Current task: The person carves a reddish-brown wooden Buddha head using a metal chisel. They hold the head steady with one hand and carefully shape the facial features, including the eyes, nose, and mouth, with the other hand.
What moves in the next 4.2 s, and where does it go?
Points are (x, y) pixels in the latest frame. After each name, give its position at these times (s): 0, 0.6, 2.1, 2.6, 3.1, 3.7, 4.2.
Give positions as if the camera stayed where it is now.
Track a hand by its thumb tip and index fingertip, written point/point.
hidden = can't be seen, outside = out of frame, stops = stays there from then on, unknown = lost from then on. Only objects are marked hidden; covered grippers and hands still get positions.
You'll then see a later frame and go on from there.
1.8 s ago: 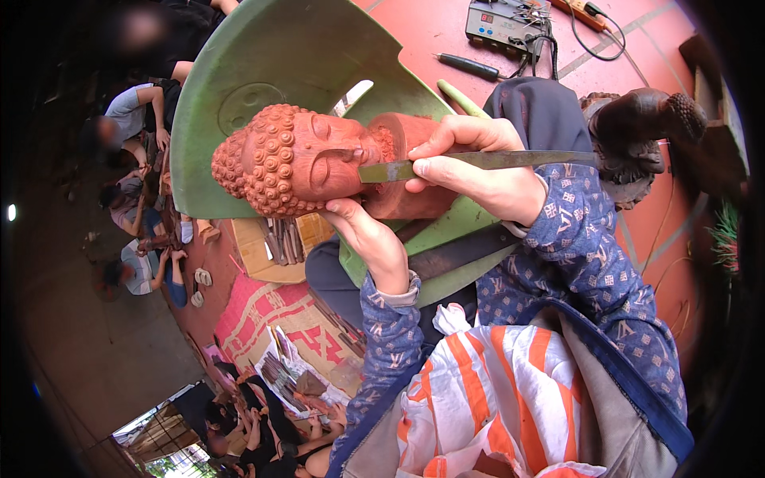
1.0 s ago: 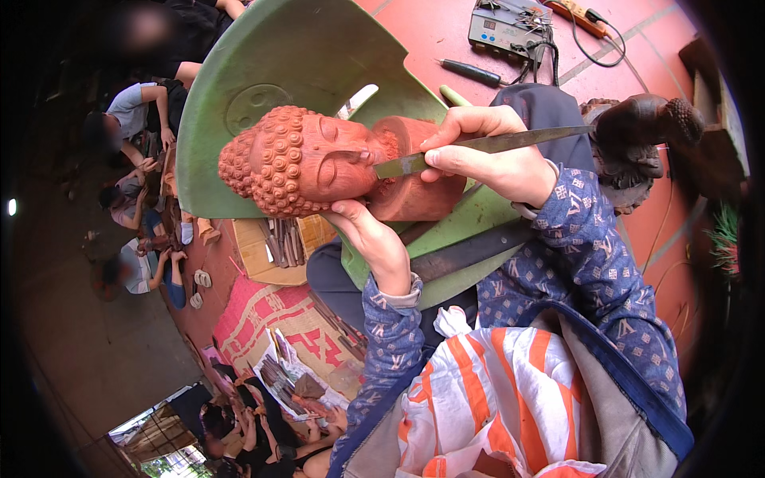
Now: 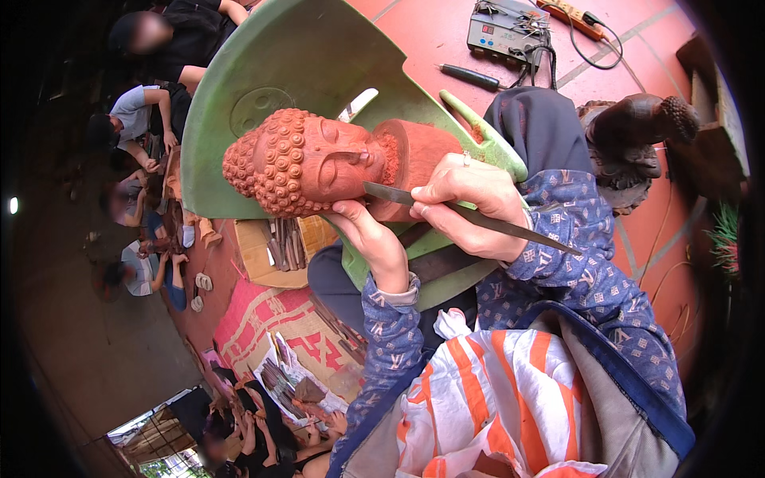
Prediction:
reddish-brown wooden Buddha head: (336, 165) (335, 162) (357, 162) (362, 215) stops
flat metal chisel: (472, 215) (480, 197) (508, 226) (463, 264) (447, 257) (445, 250) (437, 246)
left hand: (327, 205)/(314, 181) (329, 203)/(314, 181) (361, 182)/(317, 156) (480, 275)/(484, 272) (451, 255)/(465, 261) (449, 251)/(467, 256) (443, 250)/(459, 248)
right hand: (425, 201)/(423, 194) (427, 192)/(424, 183) (462, 203)/(453, 174) (435, 226)/(406, 209) (412, 214)/(393, 192) (411, 207)/(389, 188) (406, 215)/(387, 186)

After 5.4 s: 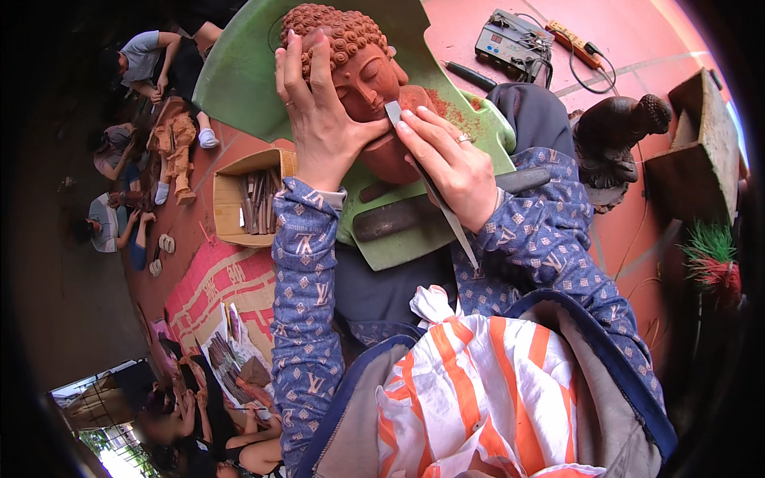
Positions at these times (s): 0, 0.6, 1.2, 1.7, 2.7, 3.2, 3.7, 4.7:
flat metal chisel: (433, 185) (436, 181) (477, 159) (454, 152) (458, 161) (459, 162) (456, 169) (485, 153)
left hand: (391, 111)/(326, 33) (398, 102)/(329, 28) (390, 104)/(328, 30) (398, 104)/(330, 31) (395, 105)/(332, 30) (393, 104)/(331, 29) (395, 103)/(334, 28) (326, 116)/(319, 93)
right hand: (412, 154)/(400, 122) (416, 152)/(400, 120) (431, 134)/(428, 114) (413, 126)/(410, 111) (419, 134)/(416, 121) (422, 137)/(419, 124) (421, 137)/(419, 127) (467, 117)/(444, 113)

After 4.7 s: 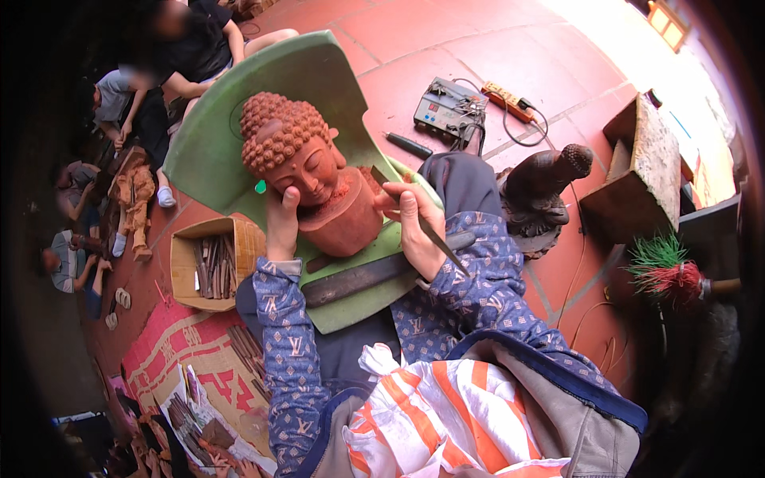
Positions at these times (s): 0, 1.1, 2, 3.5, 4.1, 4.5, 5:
reddish-brown wooden Buddha head: (308, 173) (311, 182) (317, 180) stops
flat metal chisel: (422, 221) (418, 247) (400, 258) (380, 268) (407, 253) (411, 245) (412, 253)
left hand: (283, 190)/(277, 165) (278, 182)/(290, 171) (339, 203)/(285, 128) (349, 181)/(317, 116) (346, 186)/(315, 117) stops
right hand: (404, 191)/(386, 187) (390, 214)/(382, 203) (373, 229)/(365, 205) (361, 230)/(344, 206) (355, 222)/(351, 206) (358, 215)/(357, 200) (356, 220)/(354, 206)

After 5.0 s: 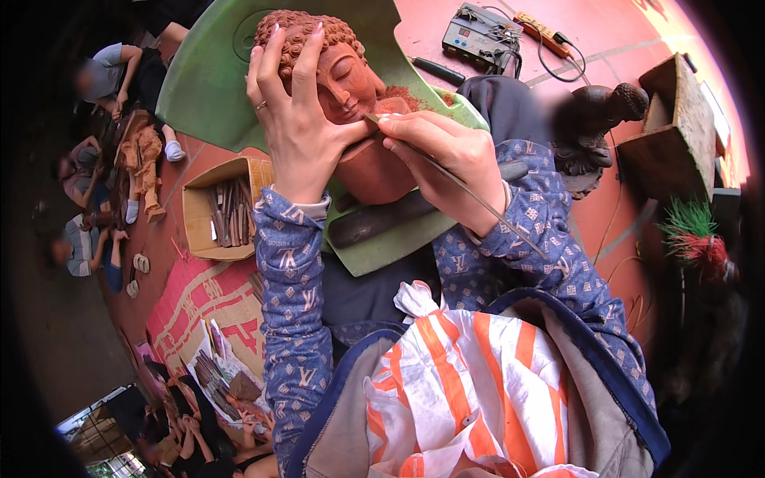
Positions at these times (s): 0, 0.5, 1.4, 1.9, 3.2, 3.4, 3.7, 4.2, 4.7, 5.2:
reddish-brown wooden Buddha head: (344, 98) (345, 97) (325, 100) stops
flat metal chisel: (460, 183) (441, 199) (444, 207) (412, 203) (405, 195) (399, 202) (394, 204) (394, 202) (401, 200) (398, 205)
left hand: (371, 110)/(329, 29) (373, 109)/(329, 28) (467, 229)/(442, 235) (419, 216)/(417, 213) (399, 195)/(411, 203) (390, 196)/(412, 197) (387, 197)/(409, 192) (386, 195)/(408, 198) (394, 196)/(412, 201) (387, 199)/(408, 201)
right hand: (390, 144)/(388, 127) (392, 152)/(383, 142) (417, 180)/(402, 146) (384, 171)/(384, 133) (382, 155)/(377, 118) (380, 159)/(376, 127) (377, 161)/(374, 121) (377, 160)/(374, 118) (387, 159)/(377, 117) (377, 164)/(378, 127)

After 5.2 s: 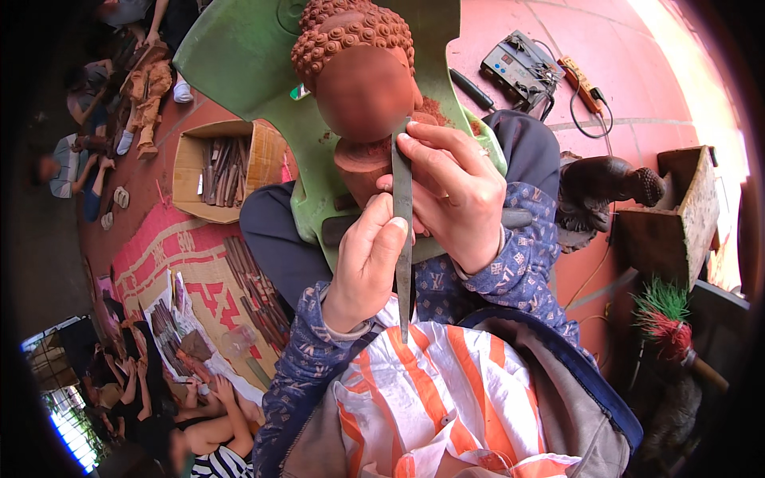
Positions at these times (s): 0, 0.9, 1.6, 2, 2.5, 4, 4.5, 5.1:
flat metal chisel: (404, 227) (397, 225) (419, 223) (415, 220) (415, 223) (418, 219) (417, 223) (485, 199)
left hand: (396, 218)/(414, 224) (389, 214)/(407, 226) (422, 231)/(415, 229) (420, 230)/(413, 229) (414, 227)/(417, 222) (418, 226)/(423, 219) (419, 226)/(419, 223) (449, 247)/(423, 228)
right hand: (394, 178)/(407, 143) (392, 174)/(405, 138) (397, 176)/(413, 143) (395, 168)/(408, 137) (399, 171)/(406, 142) (397, 168)/(407, 133) (396, 173)/(405, 138) (436, 155)/(440, 134)

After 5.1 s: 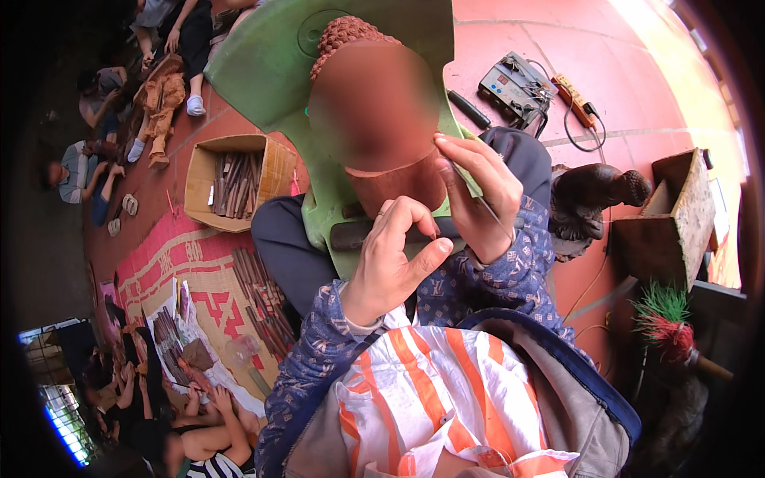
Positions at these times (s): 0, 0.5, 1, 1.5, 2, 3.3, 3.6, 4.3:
flat metal chisel: (480, 201) (546, 164) (502, 139) (499, 126) (502, 128) (509, 131) (506, 138) (502, 146)
left hand: (449, 245)/(426, 228) (419, 203)/(328, 147) (421, 204)/(337, 141) stops
right hand: (437, 162)/(440, 144) (489, 153)/(485, 152) (428, 136)/(429, 135) (424, 139)/(419, 127) (418, 137)/(420, 127) (417, 132)/(421, 129) (414, 139)/(419, 131) (419, 141)/(422, 133)

